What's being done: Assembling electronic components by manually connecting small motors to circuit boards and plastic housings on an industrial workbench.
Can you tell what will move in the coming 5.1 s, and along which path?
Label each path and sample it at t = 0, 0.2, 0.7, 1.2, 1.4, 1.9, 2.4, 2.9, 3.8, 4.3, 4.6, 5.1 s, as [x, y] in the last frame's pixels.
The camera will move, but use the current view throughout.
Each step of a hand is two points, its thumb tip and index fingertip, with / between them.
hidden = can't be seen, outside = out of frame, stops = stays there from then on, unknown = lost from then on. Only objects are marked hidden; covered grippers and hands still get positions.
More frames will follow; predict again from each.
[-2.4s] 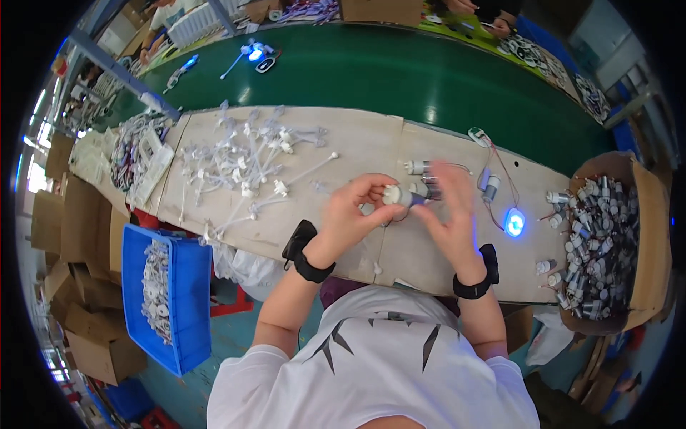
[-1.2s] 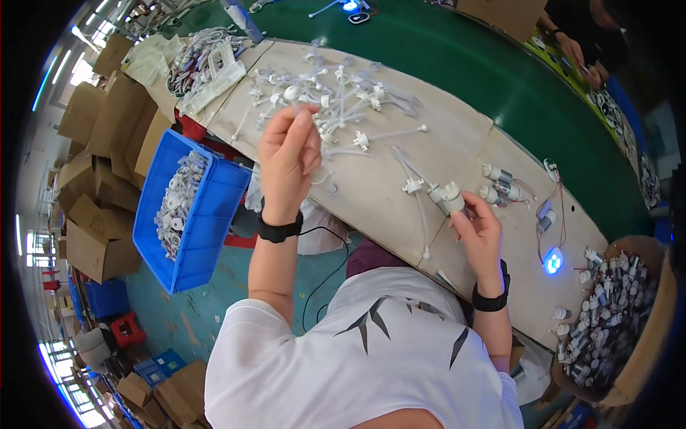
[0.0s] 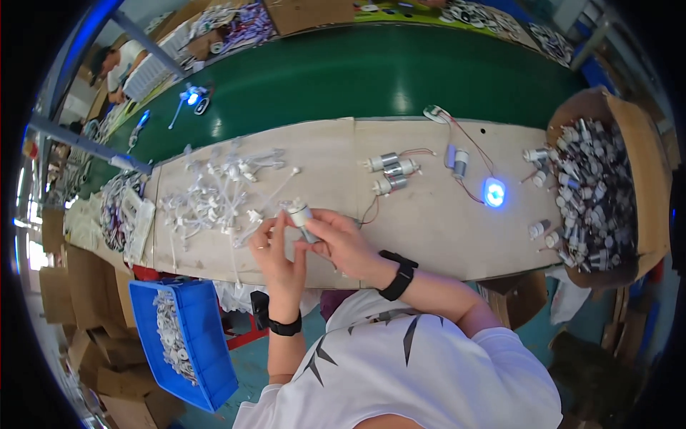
silver motor with white pump head: [303, 220] [296, 228] [335, 217] [331, 225] [332, 225] [333, 227] [336, 232] [332, 236] [346, 143] stops
clear tube with white valve: [255, 218] [257, 217] [268, 232] [275, 233] [274, 232] [272, 232] [280, 229] [282, 229] [312, 145] stops
silver motor with white pump head: [390, 184] [390, 184] [390, 184] [390, 184] [390, 184] [390, 184] [390, 184] [390, 184] [390, 184] [391, 184] [399, 196] [407, 199]
clear tube with white valve: [258, 216] [258, 216] [258, 216] [258, 216] [258, 216] [258, 216] [258, 216] [258, 216] [261, 218] [253, 217] [241, 208] [334, 204]
left hand: [295, 241]/[284, 213] [293, 238]/[287, 210] [306, 232]/[307, 219] [305, 236]/[306, 226] [306, 236]/[304, 229] [307, 237]/[306, 229] [312, 238]/[312, 235] [311, 236]/[311, 236] [265, 228]/[254, 206] [238, 227]/[235, 220] [229, 213]/[226, 208] [335, 204]/[333, 194]
right hand: [312, 221]/[295, 214] [307, 225]/[288, 224] [340, 230]/[335, 210] [335, 236]/[331, 216] [337, 236]/[332, 216] [337, 237]/[331, 218] [342, 241]/[333, 221] [339, 244]/[331, 222] [346, 144]/[345, 134] [410, 193]/[404, 178] [421, 193]/[417, 179] [418, 167]/[414, 167]

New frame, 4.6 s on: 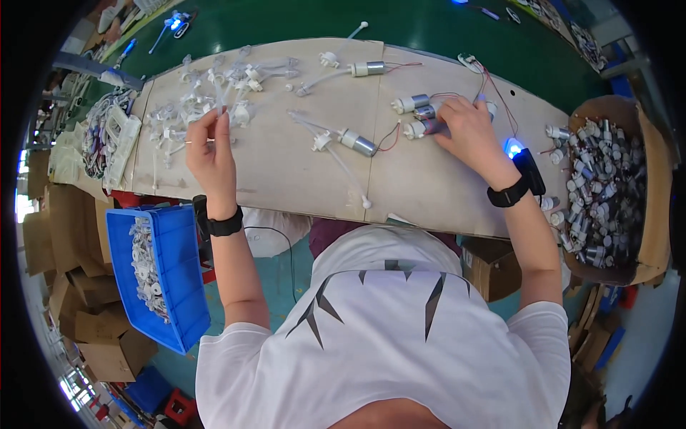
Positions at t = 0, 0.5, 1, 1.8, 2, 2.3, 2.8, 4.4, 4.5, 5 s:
silver motor with white pump head: [422, 129] [438, 131] [429, 117] [440, 158] [446, 171] [444, 169] [396, 167] [379, 179] [376, 179] [373, 178]
clear tube with white valve: [242, 112] [361, 117] [387, 92] [354, 131] [335, 137] [324, 137] [342, 146] [342, 153] stops
left hand: [227, 116]/[225, 110] [357, 118]/[358, 106] [437, 131]/[409, 120] [358, 141]/[355, 116] [320, 149]/[323, 134] [299, 151]/[309, 141] [355, 170]/[361, 158] [347, 176]/[350, 172] [346, 175]/[349, 171] [346, 176]/[344, 170]
right hand: [443, 133]/[442, 117] [451, 103]/[445, 102] [466, 105]/[451, 91] [476, 124]/[464, 125] [478, 148]/[472, 150] [449, 177]/[453, 155] [397, 181]/[393, 155] [376, 194]/[372, 174] [374, 193]/[371, 173] [371, 195]/[367, 172]

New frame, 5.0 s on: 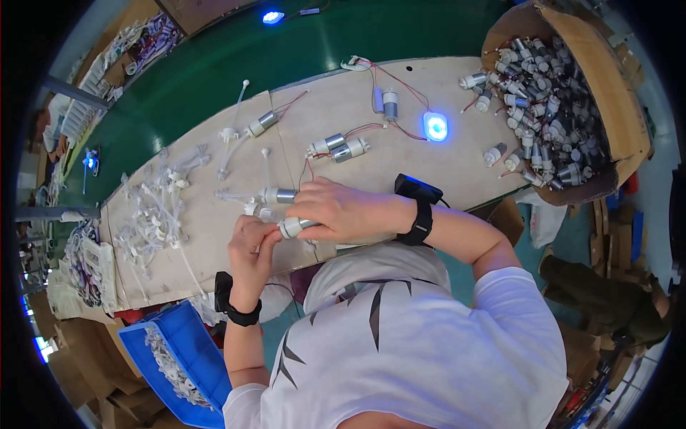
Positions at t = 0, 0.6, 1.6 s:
silver motor with white pump head: [297, 226] [277, 203] [228, 195]
clear tube with white valve: [266, 213] [251, 198] [213, 194]
blue LED board with wired battery: [435, 128] [439, 131] outside
left hand: [281, 231]/[277, 227] [256, 219]/[249, 214] [212, 214]/[210, 217]
right hand: [307, 238]/[294, 220] [391, 93]/[400, 84] [377, 1]/[378, 2]

